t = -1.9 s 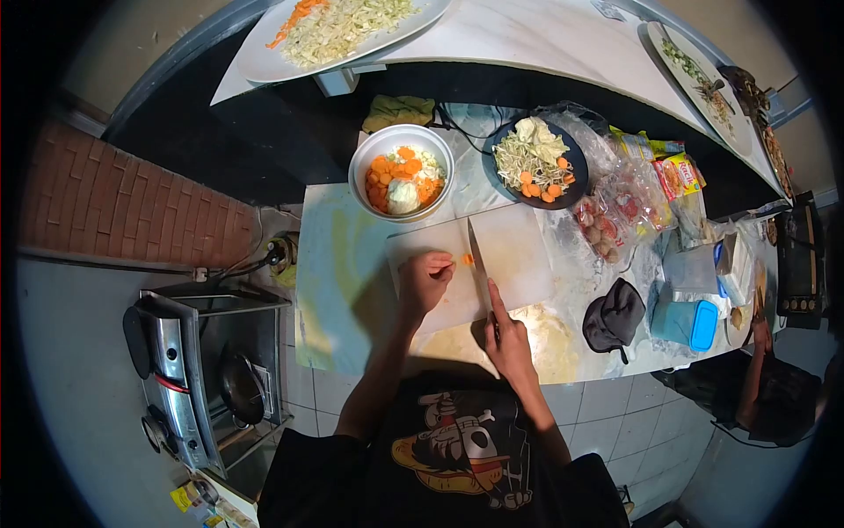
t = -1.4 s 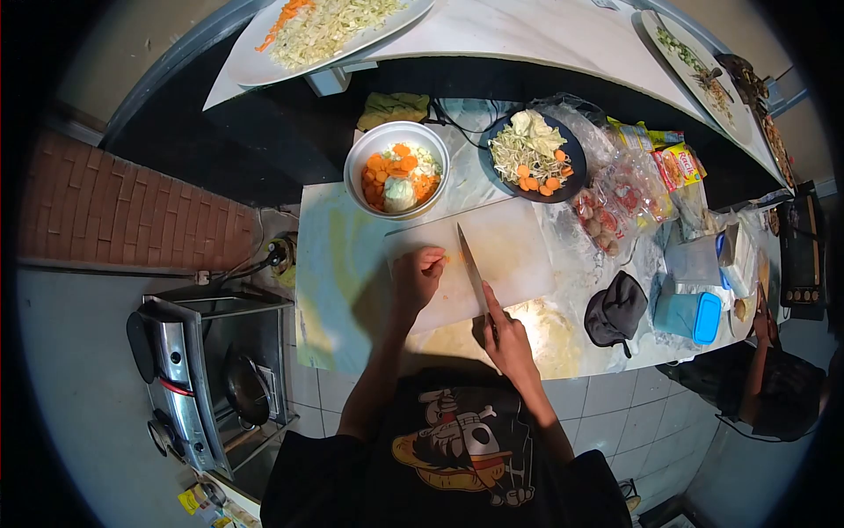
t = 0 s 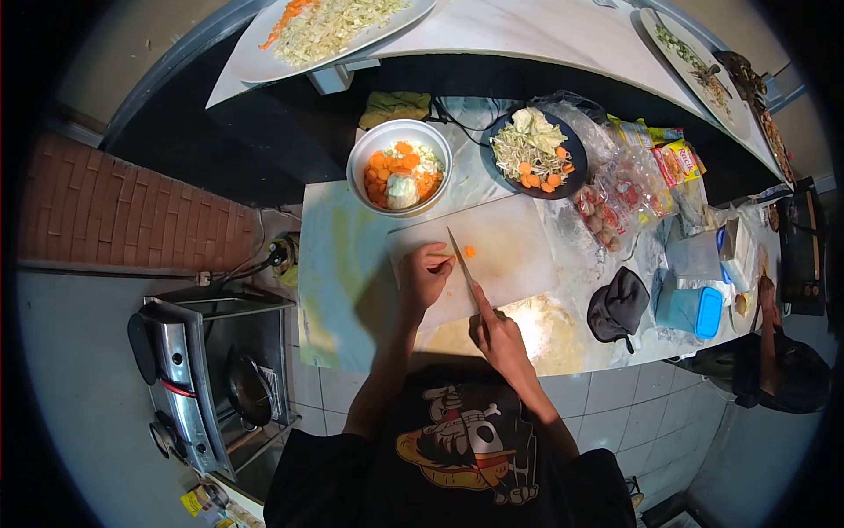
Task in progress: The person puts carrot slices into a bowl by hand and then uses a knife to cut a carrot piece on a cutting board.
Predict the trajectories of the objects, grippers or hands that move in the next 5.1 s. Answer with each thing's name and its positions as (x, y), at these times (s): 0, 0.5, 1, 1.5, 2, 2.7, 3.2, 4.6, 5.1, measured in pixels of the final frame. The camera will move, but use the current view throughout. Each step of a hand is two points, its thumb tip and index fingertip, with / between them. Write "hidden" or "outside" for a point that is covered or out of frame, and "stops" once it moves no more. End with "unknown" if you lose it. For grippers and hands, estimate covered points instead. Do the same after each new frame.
small carrot piece: (448, 259) (449, 258) (449, 258) (453, 256) (464, 251) stops
left hand: (451, 258)/(445, 244) (451, 258)/(445, 244) (452, 259)/(445, 244) (451, 256)/(446, 237) (460, 253)/(458, 233) stops
right hand: (485, 325)/(481, 279) (483, 323)/(478, 278) (486, 325)/(478, 278) (497, 319)/(497, 278) (499, 321)/(498, 278) (492, 326)/(490, 281) (495, 323)/(496, 277) (484, 324)/(487, 277) (482, 326)/(485, 279)

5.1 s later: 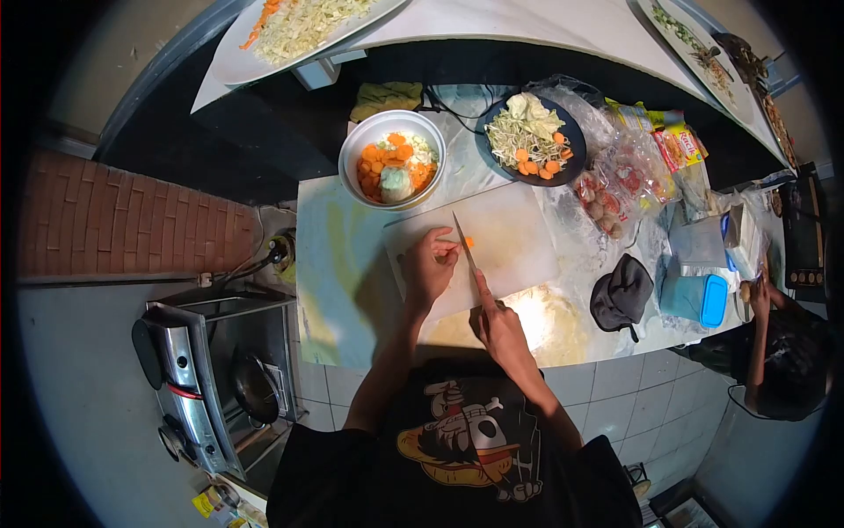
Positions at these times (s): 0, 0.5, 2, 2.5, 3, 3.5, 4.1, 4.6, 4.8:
left hand: (457, 245)/(451, 228) (453, 246)/(449, 228) (462, 245)/(462, 236) (446, 234)/(443, 229) (444, 233)/(441, 227) (445, 233)/(442, 231) stops
right hand: (483, 318)/(484, 270) (490, 316)/(493, 270) (501, 309)/(503, 267) (490, 315)/(487, 272) (489, 324)/(487, 277) (487, 309)/(485, 268) (486, 307)/(481, 264) stops

